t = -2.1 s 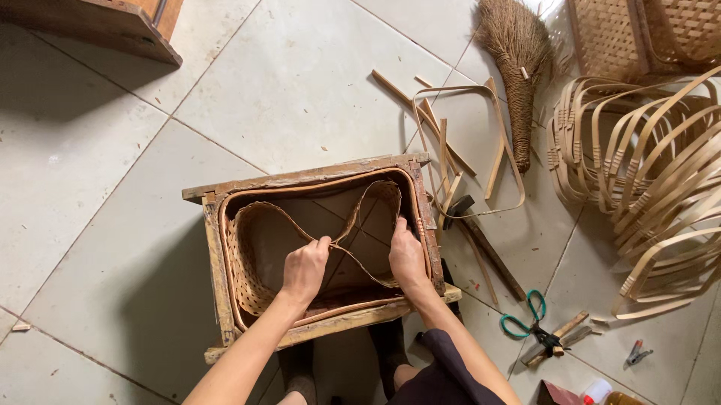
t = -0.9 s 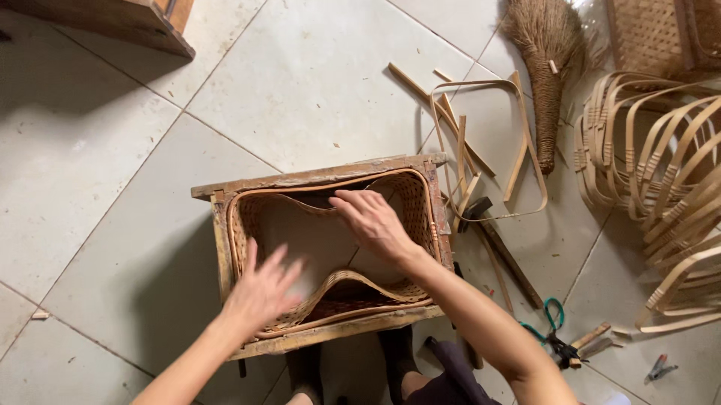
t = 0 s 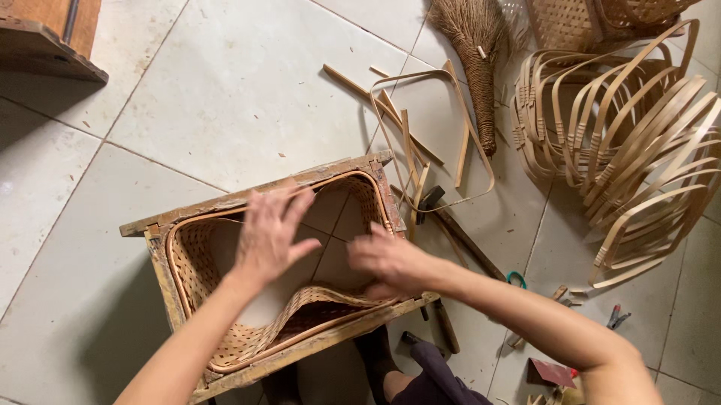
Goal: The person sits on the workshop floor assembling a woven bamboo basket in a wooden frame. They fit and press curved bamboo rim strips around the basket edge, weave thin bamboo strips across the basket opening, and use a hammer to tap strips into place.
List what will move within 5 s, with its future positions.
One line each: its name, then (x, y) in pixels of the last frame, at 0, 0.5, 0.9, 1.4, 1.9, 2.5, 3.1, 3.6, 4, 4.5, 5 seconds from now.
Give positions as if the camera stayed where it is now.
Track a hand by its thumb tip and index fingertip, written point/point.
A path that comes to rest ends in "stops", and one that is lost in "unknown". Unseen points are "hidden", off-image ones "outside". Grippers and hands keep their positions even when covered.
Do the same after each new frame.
woven bamboo basket body: (282, 276) (289, 276) (291, 272) (290, 275) (291, 272) (295, 272) (295, 267) (286, 276) (284, 276) (285, 266) (285, 266)
rectangular bamboo hoop: (433, 141) (433, 141) (433, 141) (433, 141) (433, 141) (433, 141) (433, 141) (433, 141) (433, 141) (443, 74) (310, 203)
left hand: (315, 249)/(307, 203) (289, 199)/(281, 164) (273, 187)/(279, 165) (276, 183)/(274, 176) (292, 206)/(280, 171) (316, 254)/(302, 218) (333, 347)/(325, 301) (325, 354)/(322, 322) (334, 351)/(323, 317) (307, 233)/(309, 199) (342, 295)/(358, 273)
right hand: (372, 287)/(357, 253) (316, 202)/(306, 183) (299, 200)/(290, 183) (287, 197)/(295, 184) (275, 257)/(268, 244) (289, 276)/(277, 273) (312, 312)/(296, 308) (300, 322)/(289, 312) (387, 179)/(381, 174) (404, 194)/(411, 193) (461, 137)/(406, 128)

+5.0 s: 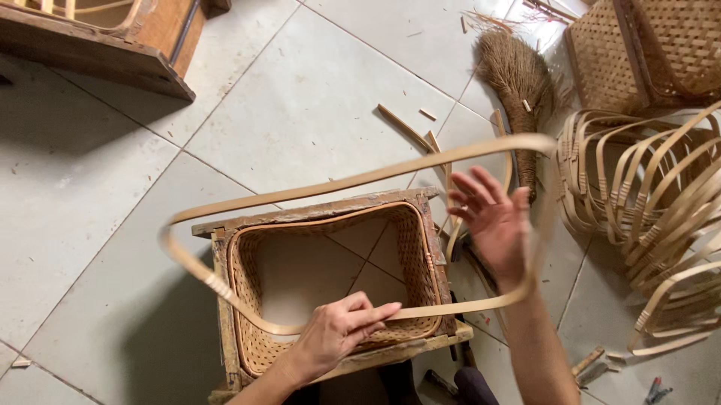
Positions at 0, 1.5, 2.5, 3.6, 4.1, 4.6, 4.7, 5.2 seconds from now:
rectangular bamboo hoop: (360, 234) (332, 287) (332, 288) (332, 283) (333, 284) stops
left hand: (384, 328)/(402, 309) (329, 300)/(335, 292) (321, 250)/(321, 254) (286, 335)/(278, 331) (283, 330)/(277, 332) (327, 348)/(330, 352) (336, 350)/(338, 347) (347, 364)/(352, 351)
right hand: (518, 191)/(463, 176) (415, 223)/(403, 213) (418, 273)/(413, 251) (349, 326)/(333, 315) (334, 301)/(332, 293) (352, 340)/(344, 340) (357, 340)/(347, 336) (453, 306)/(445, 297)

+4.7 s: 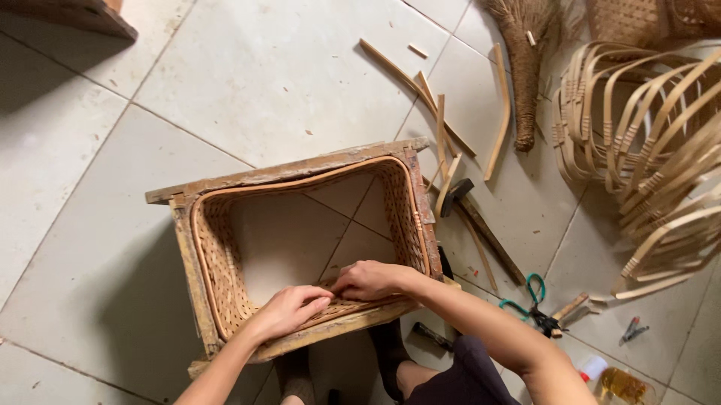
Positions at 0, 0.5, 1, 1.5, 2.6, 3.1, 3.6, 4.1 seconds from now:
wooden-handled knife: (446, 268) (446, 268) (446, 268) (451, 306) (417, 320) (446, 336) (456, 334) (412, 325)
left hand: (322, 307)/(324, 303) (333, 321)/(338, 308) (329, 325)/(333, 309) (328, 330)/(333, 315) (339, 318)/(345, 304) (348, 332)/(346, 305) (321, 344)/(314, 300) (275, 354)/(277, 323)
right hand: (343, 296)/(333, 293) (441, 260)/(433, 251) (414, 294)/(411, 282) (450, 293)/(458, 282) (387, 324)/(367, 297) (389, 331)/(374, 297) (382, 337)/(360, 302) (349, 334)/(322, 307)

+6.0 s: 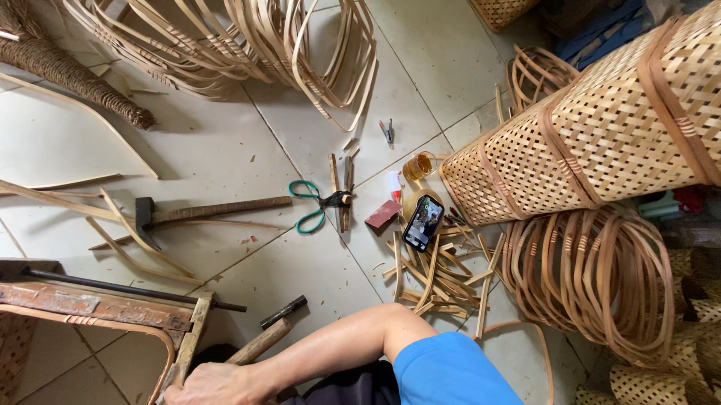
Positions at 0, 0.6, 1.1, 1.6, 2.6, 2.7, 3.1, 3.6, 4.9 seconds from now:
rectangular bamboo hoop: (336, 70) (336, 70) (336, 70) (336, 70) (336, 70) (336, 70) (336, 70) (336, 70) (180, 109)
wooden-handled knife: (239, 360) (240, 355) (234, 320) (198, 310) (202, 315) (205, 315) (212, 314) (251, 263) (231, 276)
right hand: outside/(185, 391) (188, 404)/(193, 390) (165, 382)/(120, 385) (158, 403)/(135, 400) (171, 398)/outside (174, 396)/outside (181, 380)/(134, 393) (195, 239)/(202, 224) (75, 248)/(51, 201)

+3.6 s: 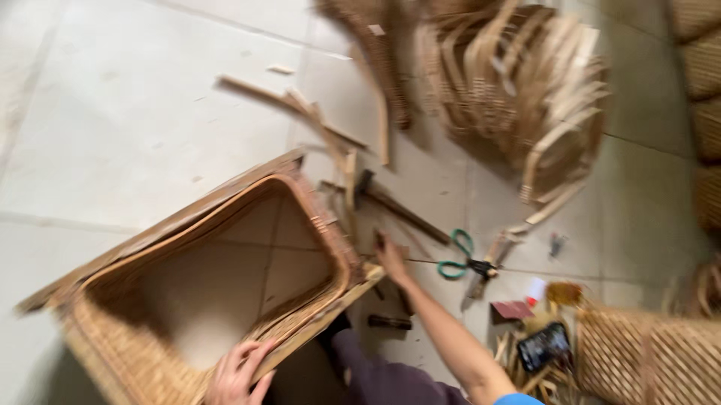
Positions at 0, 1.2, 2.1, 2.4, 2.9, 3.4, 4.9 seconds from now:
rectangular bamboo hoop: (563, 166) (505, 168) (258, 243) (249, 250) (236, 251) (239, 258) (231, 259)
left hand: (271, 374)/(271, 340) (319, 306)/(301, 263) (208, 370)/(199, 351) (210, 374)/(201, 362) (236, 392)/(204, 364) (234, 395)/(207, 373) (232, 389)/(202, 374)
right hand: (368, 232)/(375, 225) (392, 213)/(403, 178) (301, 319)/(261, 319) (290, 325)/(251, 330) (273, 325)/(252, 327) (282, 223)/(273, 212) (365, 272)/(341, 250)

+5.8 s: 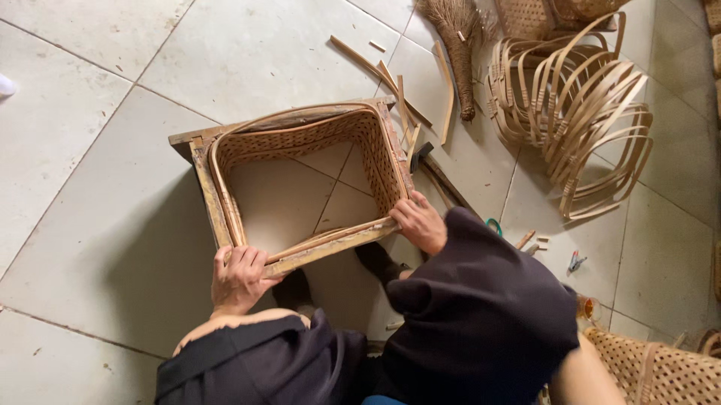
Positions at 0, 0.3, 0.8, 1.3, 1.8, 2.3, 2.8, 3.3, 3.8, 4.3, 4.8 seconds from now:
rectangular bamboo hoop: (309, 182) (309, 184) (306, 183) (309, 180) (312, 186) (310, 189) (303, 188) (301, 191) (293, 193) stops
left hand: (284, 278)/(264, 258) (286, 275)/(263, 256) (283, 281)/(262, 261) (243, 206)/(232, 207) (217, 160)/(202, 169) (222, 158)/(204, 154) (304, 147)/(315, 120) (310, 141)/(316, 130) (311, 140)/(315, 134) (312, 159)/(314, 156) (312, 141)/(314, 143)
right hand: (396, 229)/(392, 215) (392, 234)/(395, 216) (418, 164)/(405, 155) (299, 119)/(298, 115) (312, 143)/(306, 138) (310, 147)/(305, 141) (361, 141)/(368, 127) (389, 163)/(397, 148) (387, 156)/(389, 148) (383, 158)/(389, 151) (391, 161)/(396, 161)

